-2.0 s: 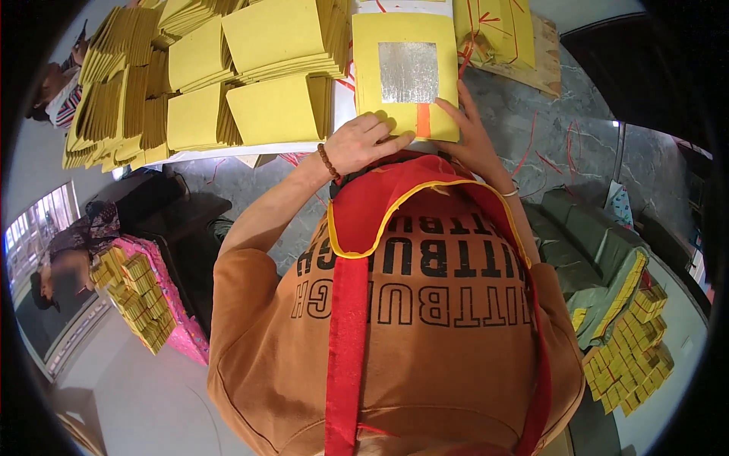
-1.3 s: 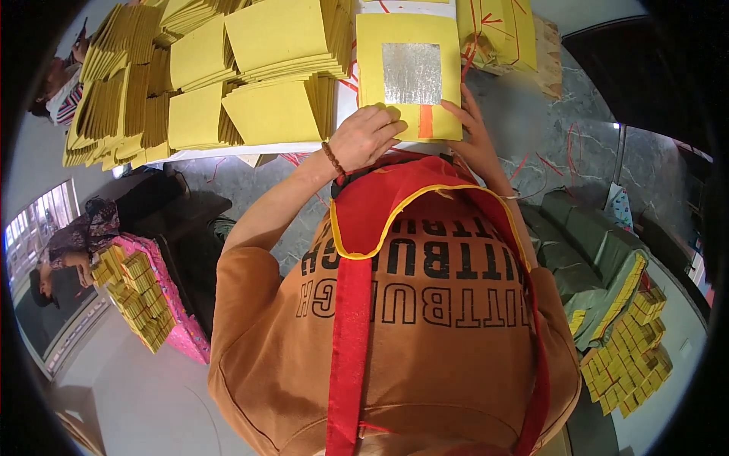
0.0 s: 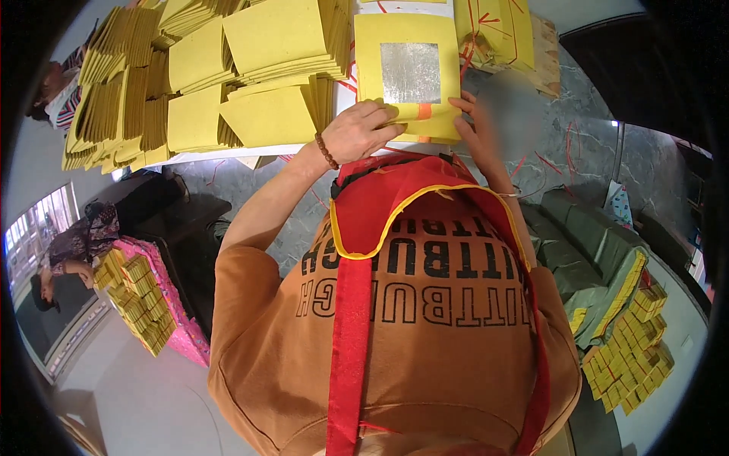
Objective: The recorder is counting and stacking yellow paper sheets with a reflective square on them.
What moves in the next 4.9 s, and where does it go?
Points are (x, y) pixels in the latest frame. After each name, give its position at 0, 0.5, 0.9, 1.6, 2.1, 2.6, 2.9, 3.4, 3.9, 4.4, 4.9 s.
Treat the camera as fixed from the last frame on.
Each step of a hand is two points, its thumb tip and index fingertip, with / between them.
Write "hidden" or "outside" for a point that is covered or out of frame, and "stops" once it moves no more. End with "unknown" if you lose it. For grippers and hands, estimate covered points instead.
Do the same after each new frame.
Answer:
yellow foil-square paper sheets: (409, 72) (410, 73) (418, 79) (422, 101) (434, 106) (444, 80) (447, 80) (465, 64) (429, 101) (420, 94) (419, 78)
left hand: (389, 137)/(404, 126) (385, 132)/(405, 124) (384, 129)/(400, 99) (376, 128)/(391, 113) (383, 136)/(403, 124) (383, 37)/outside (392, 37)/(393, 4) (377, 56)/(401, 23) (392, 129)/(408, 111) (385, 116)/(387, 102) (383, 79)/(369, 85)
right hand: (452, 123)/(452, 100) (443, 125)/(453, 92) (449, 116)/(449, 105) (461, 127)/(466, 116) (478, 117)/(464, 103) (483, 100)/(476, 58) (478, 90)/(479, 54) (504, 68)/(494, 54) (470, 103)/(462, 93) (451, 124)/(449, 106) (450, 97)/(457, 75)

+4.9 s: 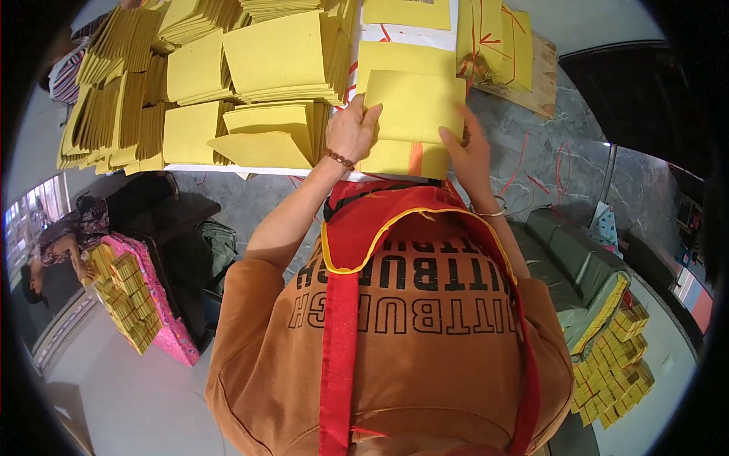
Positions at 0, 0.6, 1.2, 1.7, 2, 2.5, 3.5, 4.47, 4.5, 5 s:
yellow foil-square paper sheets: (415, 107) (415, 102) (418, 106) (431, 117) (170, 151) (263, 150) (266, 142) (255, 150) stops
yellow foil-square paper sheets: (404, 157) (404, 157) (404, 157) (404, 157) (404, 157) (404, 157) (404, 157) (404, 157) (404, 157) (406, 117)
left hand: (380, 107)/(364, 111) (392, 116)/(376, 84) (421, 144)/(423, 102) (406, 109)/(422, 79) (206, 129)/(206, 107) (277, 154)/(289, 130) (294, 167)/(294, 137) (301, 141)/(302, 126) (309, 142)/(312, 126) (380, 168)/(389, 148)
right hand: (444, 130)/(452, 107) (444, 124)/(448, 109) (443, 122)/(465, 111) (388, 180)/(387, 169) (305, 190)/(281, 189) (317, 184)/(295, 171) (322, 193)/(321, 185) (441, 104)/(443, 82) (450, 107)/(453, 87) (436, 125)/(434, 118)

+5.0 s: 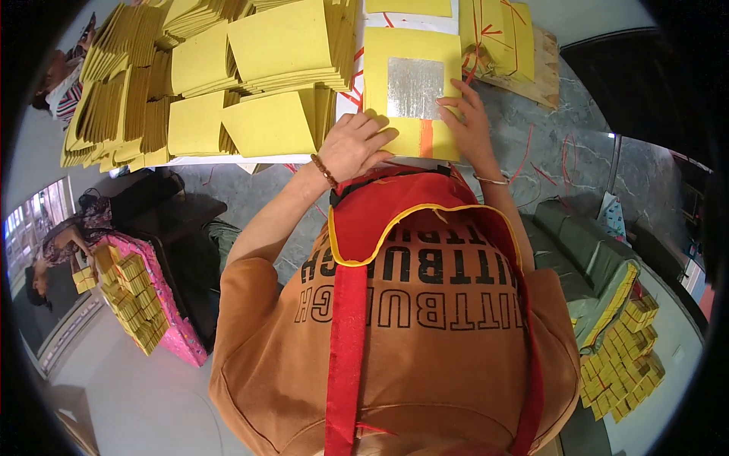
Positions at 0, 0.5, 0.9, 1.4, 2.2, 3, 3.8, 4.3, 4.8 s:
yellow foil-square paper sheets: (269, 123) (269, 123) (269, 123) (269, 123) (269, 123) (269, 123) (269, 123) (239, 149) hidden
yellow foil-square paper sheets: (413, 91) (415, 86) (413, 85) (414, 87) (420, 93) (416, 82) (411, 78) (484, 86) (278, 123)
left hand: (388, 153)/(397, 132) (383, 123)/(382, 123) (380, 120)/(378, 121) (380, 113)/(380, 119) (376, 113)/(377, 105) (377, 89)/(367, 81) (424, 118)/(423, 83) (433, 102)/(450, 79) (276, 142)/(285, 118)
right hand: (443, 110)/(440, 103) (459, 102)/(444, 95) (462, 99)/(445, 98) (455, 108)/(443, 95) (454, 126)/(455, 106) (451, 103)/(458, 87) (453, 102)/(475, 87) (311, 181)/(290, 168) (324, 163)/(314, 150)

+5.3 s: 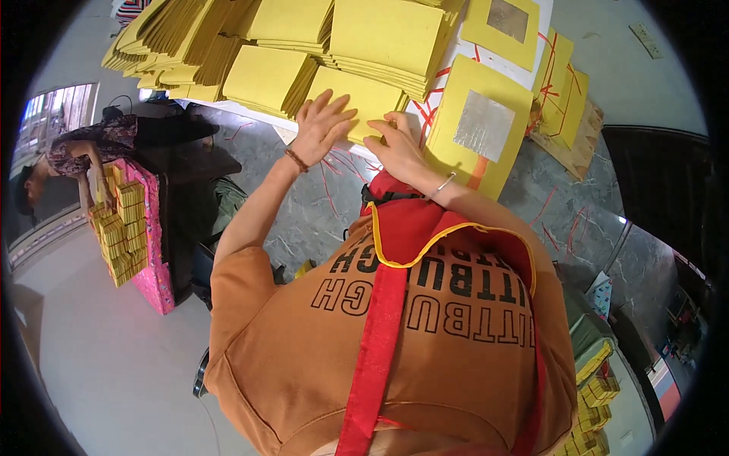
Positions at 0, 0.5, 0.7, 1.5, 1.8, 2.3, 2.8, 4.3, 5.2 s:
yellow foil-square paper sheets: (355, 105) (352, 105) (359, 111) (355, 120) (354, 124) (355, 107) stops
stack of folded yellow paper: (358, 108) (355, 108) (361, 113) (354, 125) (357, 128) (356, 110) (356, 108) (363, 108) (363, 108)
left hand: (341, 128)/(349, 106) (320, 116)/(301, 114) (326, 120)/(311, 119) (339, 147)/(332, 120) (343, 152)/(337, 124) (323, 114)/(309, 108) (340, 123)/(304, 119) (367, 106)/(368, 87) (449, 178)/(461, 162)
right hand: (368, 141)/(372, 123) (373, 147)/(381, 126) (381, 152)/(385, 129) (381, 141)/(402, 103) (383, 140)/(404, 105) (380, 115)/(389, 118) (378, 112)/(390, 111) (529, 149)/(528, 134) (498, 158)/(497, 150)

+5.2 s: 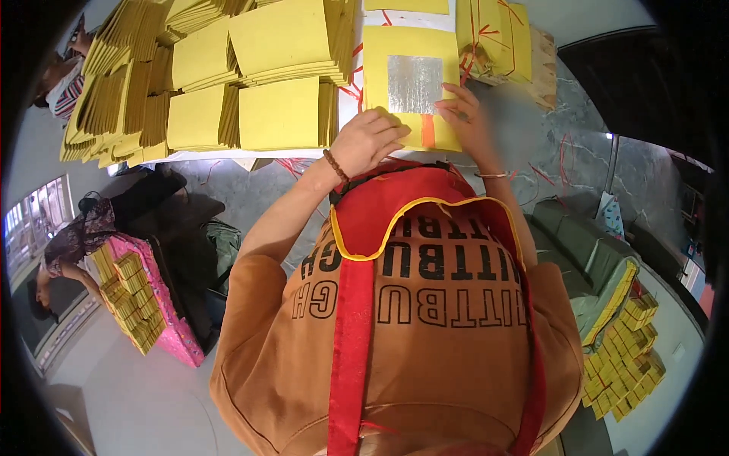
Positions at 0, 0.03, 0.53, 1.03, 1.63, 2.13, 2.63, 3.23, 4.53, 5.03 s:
yellow foil-square paper sheets: (413, 87) (414, 86) (414, 85) (413, 84) (421, 80) (419, 81) (414, 79) (417, 78) (273, 114) (269, 108)
left hand: (398, 149)/(405, 128) (398, 147)/(403, 130) (394, 127)/(394, 124) (390, 118)/(389, 119) (374, 112)/(388, 92) (382, 88)/(369, 100) (386, 91)/(371, 74) (422, 107)/(421, 78) (271, 137)/(291, 111) (274, 141)/(303, 114)
right hand: (444, 111)/(441, 103) (446, 110)/(440, 104) (458, 100)/(439, 102) (466, 98)/(443, 90) (457, 108)/(457, 88) (453, 103)/(450, 96) (452, 98)/(459, 79) (428, 109)/(429, 86) (467, 96)/(462, 88) (464, 98)/(461, 92)

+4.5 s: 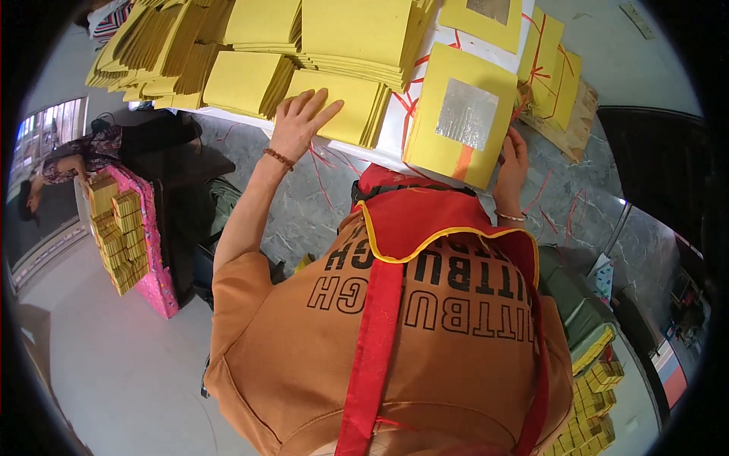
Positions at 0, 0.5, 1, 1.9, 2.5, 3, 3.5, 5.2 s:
left hand: (311, 119)/(339, 100) (313, 124)/(350, 106) (317, 146)/(344, 105) (430, 151)/(438, 142) (427, 121)/(426, 123) (426, 125)/(427, 130) (433, 160)/(462, 149) (430, 133)/(424, 123)
right hand: (510, 137)/(507, 127) (506, 138)/(504, 130) (505, 136)/(507, 122) (503, 142)/(484, 135) (486, 149)/(487, 128) (480, 149)/(484, 129) (494, 138)/(487, 135) (482, 160)/(486, 153)

